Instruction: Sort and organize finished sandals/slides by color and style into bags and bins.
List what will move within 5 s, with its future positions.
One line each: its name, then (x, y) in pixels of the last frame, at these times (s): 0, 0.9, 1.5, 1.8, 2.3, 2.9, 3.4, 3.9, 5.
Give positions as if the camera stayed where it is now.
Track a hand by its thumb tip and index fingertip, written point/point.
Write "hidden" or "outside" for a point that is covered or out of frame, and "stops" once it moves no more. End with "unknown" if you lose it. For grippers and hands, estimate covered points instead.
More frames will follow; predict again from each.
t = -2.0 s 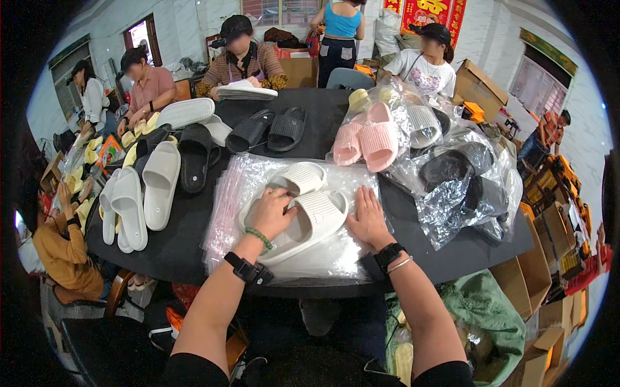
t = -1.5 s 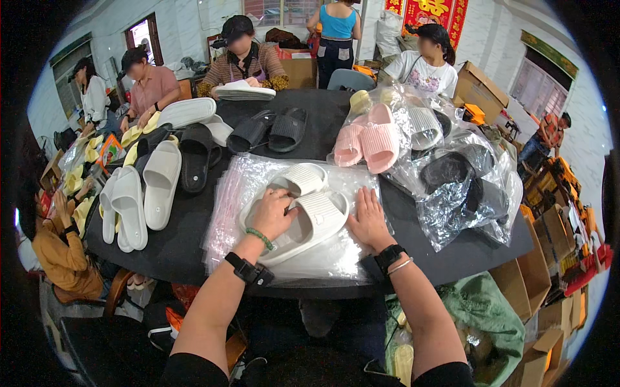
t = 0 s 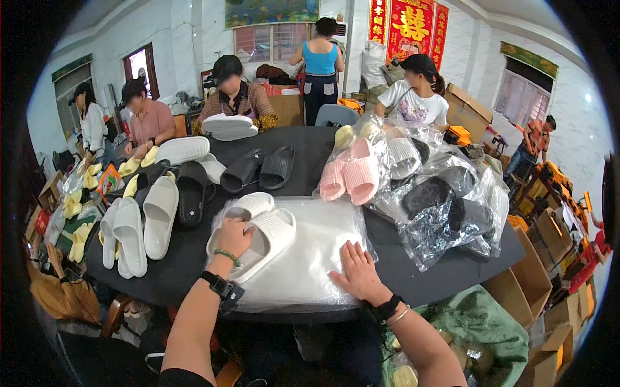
pair of white slides: (252, 235) (281, 252) (283, 251) (280, 252) (272, 256) (181, 230) (137, 196) (157, 189) (157, 189)
left hand: (252, 230)/(247, 228) (274, 250)/(272, 246) (273, 253)/(271, 246) (270, 253)/(268, 247) (261, 258)/(259, 252) (191, 220)/(196, 215) (161, 208)/(146, 190) (273, 266)/(269, 240) (299, 279)/(294, 257)

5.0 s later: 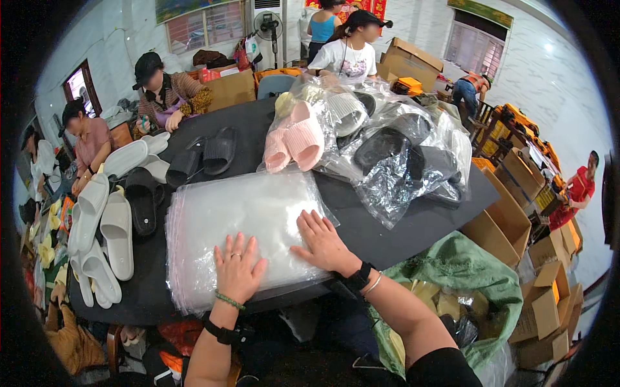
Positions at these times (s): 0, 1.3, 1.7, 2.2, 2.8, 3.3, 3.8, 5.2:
pair of black ribbed slides: (393, 141) (393, 141) (393, 141) (393, 141) (393, 141) (393, 141) (393, 141) (389, 156)
right hand: (295, 248)/(303, 217) (292, 248)/(302, 216) (288, 249)/(299, 217) (287, 250)/(298, 216) (288, 249)/(299, 217) (288, 250)/(298, 217) (319, 224)/(322, 199) (400, 180)/(396, 181)

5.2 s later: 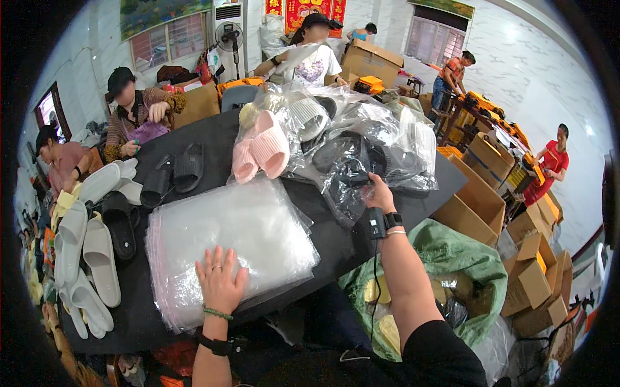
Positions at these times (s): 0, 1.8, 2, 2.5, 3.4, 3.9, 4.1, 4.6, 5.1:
pair of black ribbed slides: (351, 155) (213, 227) (210, 226) (216, 238) stops
clear plastic bag: (351, 169) (212, 228) (208, 227) (214, 239) stops
right hand: (364, 177)/(360, 178) (266, 221)/(281, 205) (262, 231)/(268, 210) (280, 238)/(273, 218) (247, 215)/(258, 194) stops

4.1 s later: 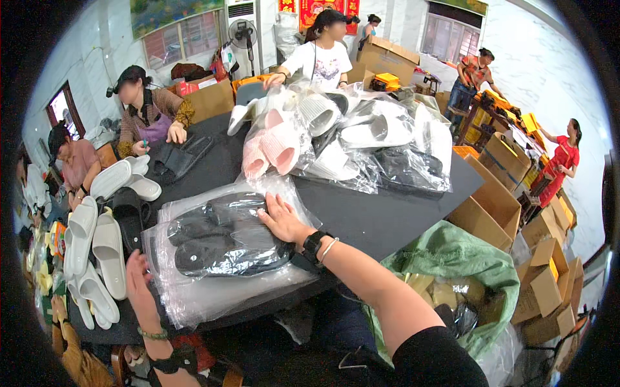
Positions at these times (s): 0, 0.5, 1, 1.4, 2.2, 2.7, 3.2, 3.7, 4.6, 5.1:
pair of black ribbed slides: (231, 235) (230, 236) (230, 236) (230, 236) (230, 236) (230, 236) (232, 239) (238, 241) (93, 240) (81, 212)
left hand: (135, 267)/(136, 255) (144, 271)/(162, 266) (168, 285)/(173, 288) (147, 277)/(166, 279) (145, 213)/(156, 216) (163, 250)/(170, 237) (217, 250)/(215, 220) (219, 242)/(220, 231) (87, 240)/(79, 248) (71, 212)/(62, 231)

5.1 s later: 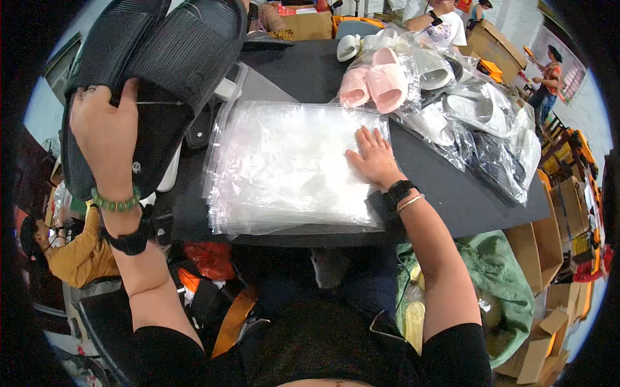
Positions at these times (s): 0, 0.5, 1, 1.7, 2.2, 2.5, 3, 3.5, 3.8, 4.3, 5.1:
pair of black ribbed slides: (150, 82) (273, 166) (275, 166) (242, 164) (260, 168) (184, 111) (139, 123) (147, 125) stops
clear plastic bag: (291, 150) (309, 166) (309, 166) hidden hidden hidden hidden hidden hidden hidden hidden
left hand: (135, 85)/(117, 105) (279, 157)/(263, 157) (280, 160)/(263, 163) (252, 152)/(239, 160) (268, 159)/(252, 162) (184, 97)/(175, 103) (151, 125)/(140, 122) (268, 162)/(261, 132) (302, 188)/(301, 163) (305, 191)/(304, 164) unknown

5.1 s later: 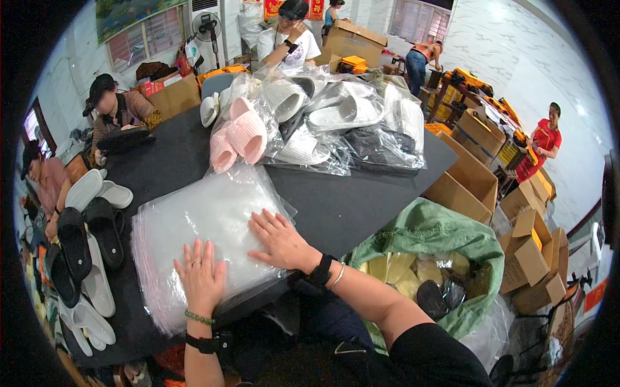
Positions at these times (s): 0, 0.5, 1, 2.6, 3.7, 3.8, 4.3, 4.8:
black slides in plastic wrap: (440, 297) (440, 297) (440, 297) (443, 312) hidden hidden hidden (426, 302)

